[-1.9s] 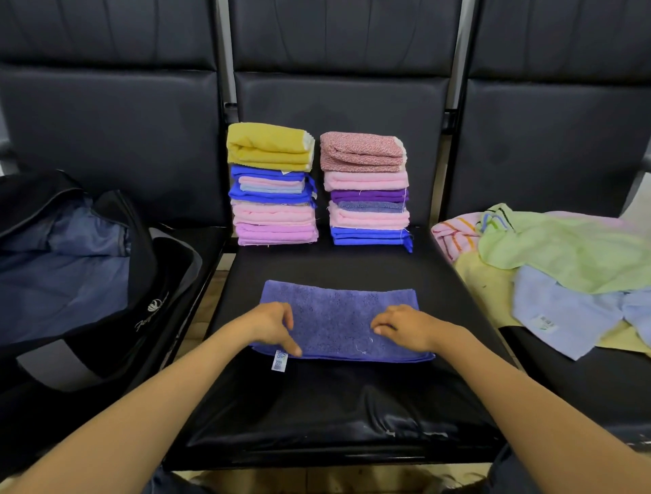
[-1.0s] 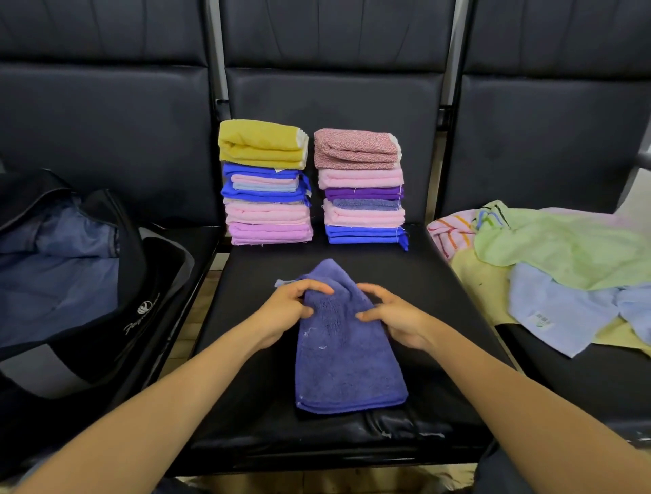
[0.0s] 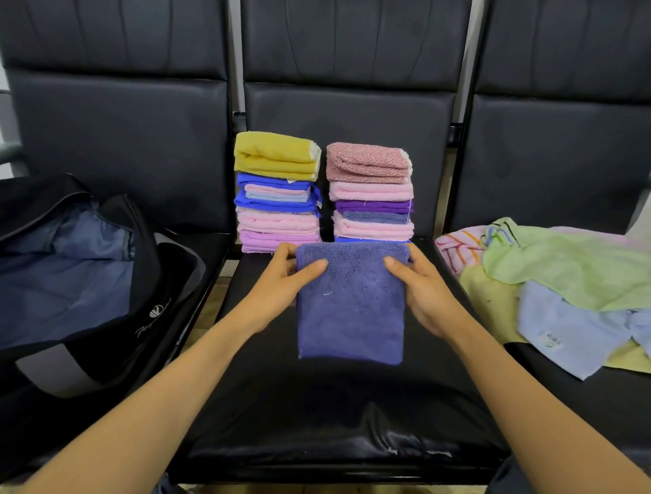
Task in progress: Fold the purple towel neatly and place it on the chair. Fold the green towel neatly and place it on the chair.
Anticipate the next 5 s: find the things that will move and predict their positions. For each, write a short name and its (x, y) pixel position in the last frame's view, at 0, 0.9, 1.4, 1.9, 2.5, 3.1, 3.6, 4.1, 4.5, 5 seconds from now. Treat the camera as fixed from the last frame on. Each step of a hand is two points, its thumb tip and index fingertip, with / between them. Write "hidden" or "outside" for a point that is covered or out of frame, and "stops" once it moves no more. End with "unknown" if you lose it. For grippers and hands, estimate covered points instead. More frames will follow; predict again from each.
purple towel: (351, 301) (354, 306) (345, 291) (351, 294) (352, 287) (363, 275) (376, 136) (368, 140) stops
left hand: (325, 263)/(315, 254) (310, 248)/(329, 268) (322, 268)/(326, 267) (328, 310)/(328, 262) (327, 298)/(324, 272) (322, 277)/(329, 271) (347, 151)/(354, 134) (345, 144)/(344, 134) (394, 162)/(402, 157) (526, 286)/(522, 275)
right hand: (383, 257)/(380, 242) (380, 278)/(371, 257) (378, 280)/(371, 261) (371, 303)/(366, 273) (378, 291)/(376, 273) (396, 269)/(402, 248) (398, 148)/(399, 135) (397, 138)/(396, 130) (444, 162)/(441, 157) (562, 288)/(579, 278)

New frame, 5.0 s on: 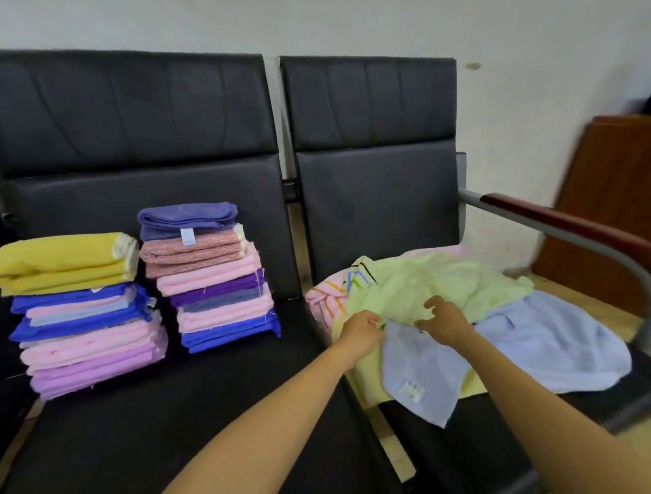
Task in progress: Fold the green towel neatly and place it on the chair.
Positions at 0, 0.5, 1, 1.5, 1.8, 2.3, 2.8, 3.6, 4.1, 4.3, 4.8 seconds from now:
green striped towel: (432, 285) (429, 285) (364, 278) (212, 336) (213, 439) (213, 450) (208, 464) (224, 453) (228, 449) (221, 449) (220, 475)
left hand: (383, 335)/(380, 321) (400, 345)/(399, 334) (358, 259)/(356, 251) (166, 222)/(165, 214) (195, 386)/(200, 360) outside (152, 460)/(139, 469) outside (148, 472)/(152, 464) (154, 471)/(143, 464) outside
right hand: (414, 325)/(426, 308) (427, 296)/(422, 300) (379, 306)/(381, 285) (209, 295)/(200, 284) (261, 357)/(249, 347) (200, 478)/(207, 432) (174, 480)/(147, 448) outside outside/(194, 454) (227, 467)/(227, 429) outside/(177, 474)

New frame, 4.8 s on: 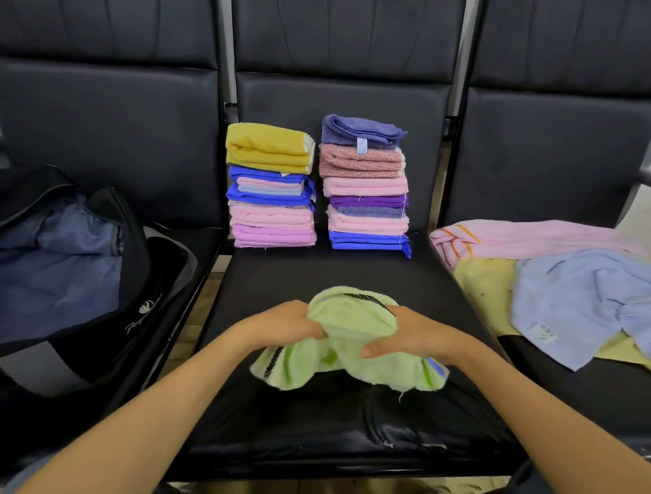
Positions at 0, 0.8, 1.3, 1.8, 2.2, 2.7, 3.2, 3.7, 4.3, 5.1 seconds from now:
green striped towel: (348, 339) (350, 329) (349, 333) (353, 325) (346, 337) (361, 313) (358, 270) (333, 285) (338, 322) (342, 348)
left hand: (328, 339)/(328, 337) (332, 325)/(335, 310) (331, 362)/(329, 345) (340, 313)/(346, 301) (330, 358)/(319, 352) (315, 314)/(326, 277) (288, 230)/(283, 220) (287, 320)/(286, 292) (313, 297)/(297, 298) (314, 307)/(307, 309)
right hand: (357, 354)/(348, 312) (376, 316)/(361, 293) (387, 318)/(391, 321) (374, 355)/(360, 307) (394, 308)/(391, 296) (405, 304)/(403, 257) (423, 237)/(414, 209) (383, 297)/(372, 275) (382, 307)/(384, 298) (391, 319)/(398, 315)

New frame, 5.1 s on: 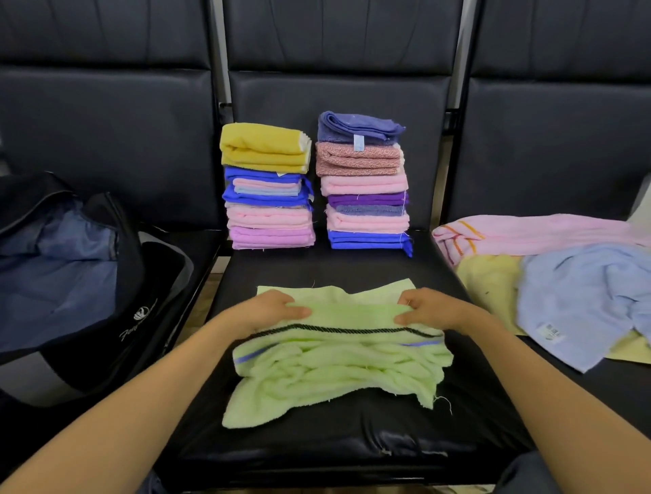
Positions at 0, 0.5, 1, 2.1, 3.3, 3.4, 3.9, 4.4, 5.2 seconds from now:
green striped towel: (341, 351) (342, 346) (339, 352) (353, 232) (346, 334) (344, 357) (341, 335) (340, 338) (343, 329)
left hand: (312, 310)/(305, 311) (284, 279)/(277, 280) (274, 295)/(272, 281) (205, 133)/(195, 116) (239, 284)/(223, 298) (246, 305)/(227, 314) (255, 279)/(239, 291) (271, 319)/(243, 300) (297, 291)/(302, 260)
right hand: (391, 321)/(399, 316) (395, 283)/(397, 281) (393, 301)/(396, 294) (534, 122)/(535, 123) (450, 291)/(444, 296) (442, 315)/(438, 319) (430, 296)/(432, 292) (423, 303)/(427, 295) (364, 313)/(360, 307)

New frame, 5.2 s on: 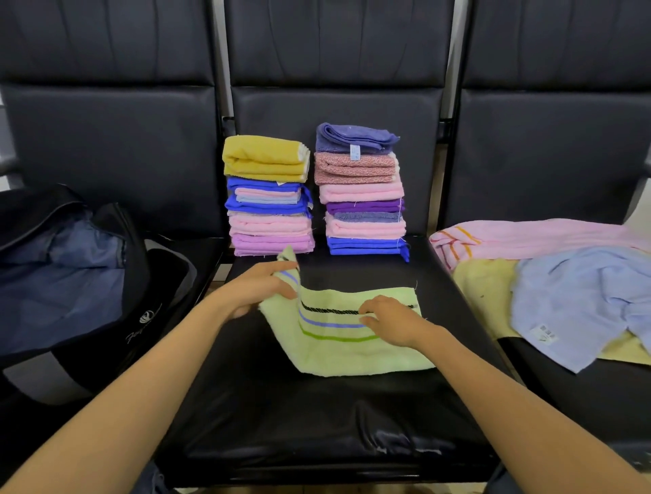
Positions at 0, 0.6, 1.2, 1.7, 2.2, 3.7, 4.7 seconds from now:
green striped towel: (341, 331) (383, 336) (379, 332) (325, 288) (333, 301) (332, 302) (272, 271)
left hand: (295, 294)/(301, 264) (408, 313)/(416, 296) (365, 324)/(360, 316) (316, 266)/(321, 261) (306, 276)/(305, 257) (303, 293)/(300, 290) (243, 269)/(228, 260)
right hand: (361, 315)/(358, 310) (413, 287)/(403, 310) (407, 324)/(417, 299) (367, 266)/(339, 298) (360, 279)/(357, 254) (359, 284)/(364, 288) (294, 263)/(306, 247)

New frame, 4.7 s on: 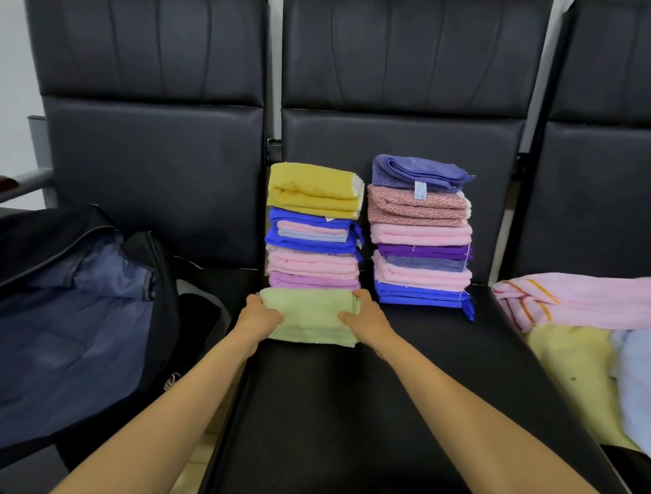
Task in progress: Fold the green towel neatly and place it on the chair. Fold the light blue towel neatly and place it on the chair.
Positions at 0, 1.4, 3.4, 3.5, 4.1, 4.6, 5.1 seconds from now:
green striped towel: (310, 316) (297, 315) stops
light blue towel: (635, 382) (635, 382) hidden (413, 320) (386, 392) (392, 392) (395, 395)
left hand: (280, 316)/(263, 301) (607, 384)/(595, 366) unknown
right hand: (339, 314)/(351, 293) outside unknown

